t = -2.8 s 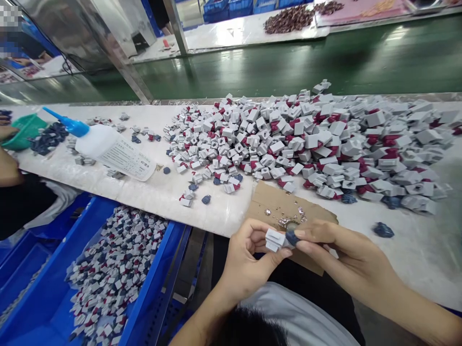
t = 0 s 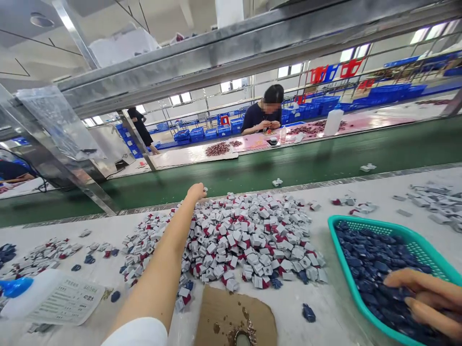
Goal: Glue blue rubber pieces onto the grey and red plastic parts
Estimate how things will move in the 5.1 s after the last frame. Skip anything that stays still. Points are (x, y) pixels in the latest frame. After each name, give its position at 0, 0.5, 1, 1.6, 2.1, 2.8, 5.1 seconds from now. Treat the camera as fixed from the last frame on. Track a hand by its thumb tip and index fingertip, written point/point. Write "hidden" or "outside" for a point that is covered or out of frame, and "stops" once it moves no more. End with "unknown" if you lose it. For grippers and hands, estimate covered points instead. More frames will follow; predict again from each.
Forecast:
grey plastic part: (204, 190) (188, 251) outside outside outside outside hidden
blue rubber piece: hidden (300, 320) (249, 330) (246, 336) (241, 341) outside hidden
grey plastic part: (277, 182) (277, 182) (277, 182) (277, 182) (277, 182) (277, 182) (195, 195)
left hand: (210, 190)/(206, 187) (190, 254)/(189, 245) outside outside/(197, 343) outside/(207, 343) outside (202, 191)/(199, 186)

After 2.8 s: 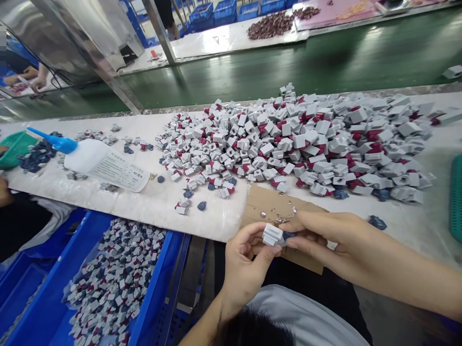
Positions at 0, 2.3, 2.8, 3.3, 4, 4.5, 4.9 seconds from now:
grey plastic part: (287, 89) (244, 78) (238, 50) (239, 217) (257, 230) (278, 247) (273, 253)
blue rubber piece: hidden hidden hidden (311, 224) (303, 224) (304, 232) (293, 243)
left hand: (284, 244)/(275, 228) (244, 84)/(239, 78) (238, 72)/(231, 78) (251, 226)/(246, 208) (268, 238)/(261, 224) (305, 257)/(285, 237) (297, 252)/(291, 245)

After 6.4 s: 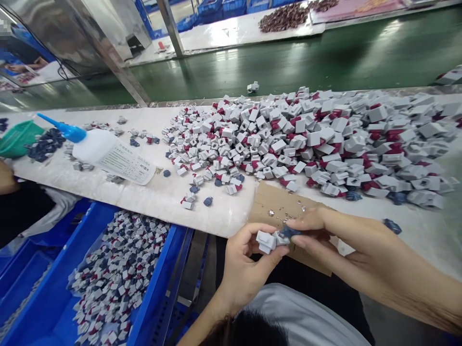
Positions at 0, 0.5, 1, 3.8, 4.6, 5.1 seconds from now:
grey plastic part: (269, 241) (278, 250) (278, 239) hidden hidden hidden
blue rubber piece: (289, 231) (291, 248) (298, 243) hidden hidden hidden
grey plastic part: (253, 86) (253, 86) (253, 86) (188, 105) (245, 219) (276, 216)
blue rubber piece: hidden hidden hidden (346, 211) (297, 228) (297, 228)
left hand: (289, 246)/(276, 233) (295, 256)/(288, 246) (296, 253)/(283, 245) (183, 89)/(196, 98) (265, 214)/(250, 215) (278, 215)/(275, 210)
right hand: (297, 234)/(290, 235) (293, 250)/(318, 262) (291, 195)/(280, 209) (344, 215)/(330, 212) (304, 229)/(304, 238) (302, 228)/(303, 236)

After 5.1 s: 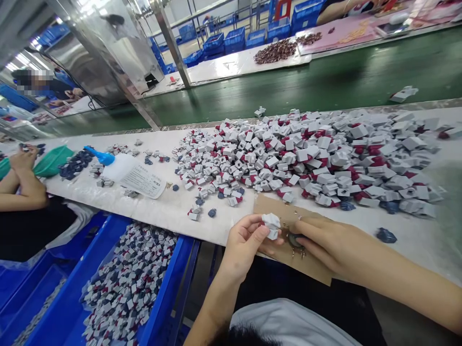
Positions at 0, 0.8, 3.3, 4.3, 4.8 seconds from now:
blue rubber piece: (295, 237) (292, 229) hidden hidden hidden
grey plastic part: (260, 111) (260, 111) (235, 188) (282, 249) (252, 237)
blue rubber piece: hidden hidden (353, 213) (312, 231) (297, 238)
left hand: (271, 223)/(271, 219) (285, 231)/(273, 224) (239, 195)/(233, 187) (307, 251)/(299, 252) (260, 232)/(263, 224)
right hand: (299, 237)/(302, 245) (286, 230)/(287, 234) (361, 216)/(338, 214) (306, 250)/(296, 252) (301, 240)/(291, 232)

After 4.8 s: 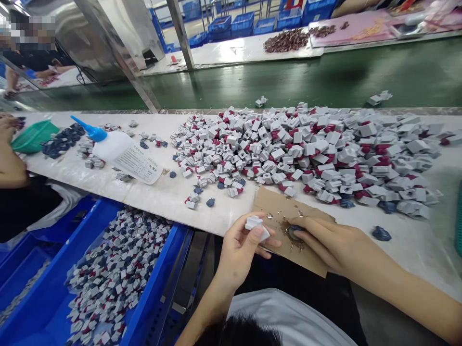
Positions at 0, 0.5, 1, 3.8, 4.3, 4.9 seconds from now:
grey plastic part: (256, 227) (259, 223) (273, 232) hidden hidden hidden
grey and red plastic part: (261, 101) (261, 101) (261, 101) (193, 94) (220, 165) (262, 232)
left hand: (262, 223)/(264, 216) (271, 227)/(264, 224) (292, 239)/(278, 232) (202, 79)/(200, 81) (211, 152)/(226, 156) (270, 231)/(265, 234)
right hand: (301, 233)/(290, 225) (299, 237)/(307, 243) (295, 235)/(293, 237) unknown

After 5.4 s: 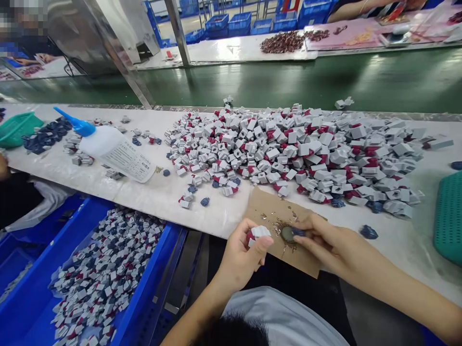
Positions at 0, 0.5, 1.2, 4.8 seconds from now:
grey and red plastic part: (259, 235) (260, 233) (270, 241) hidden
blue rubber piece: (298, 232) (297, 226) (288, 249) hidden
grey and red plastic part: (228, 101) (228, 101) (228, 101) (255, 178)
left hand: (272, 233)/(261, 241) (262, 230)/(263, 247) (282, 249)/(271, 248) (263, 185)/(254, 182)
right hand: (296, 235)/(295, 232) (294, 233)/(292, 230) (282, 255)/(292, 267) (324, 232)/(319, 228)

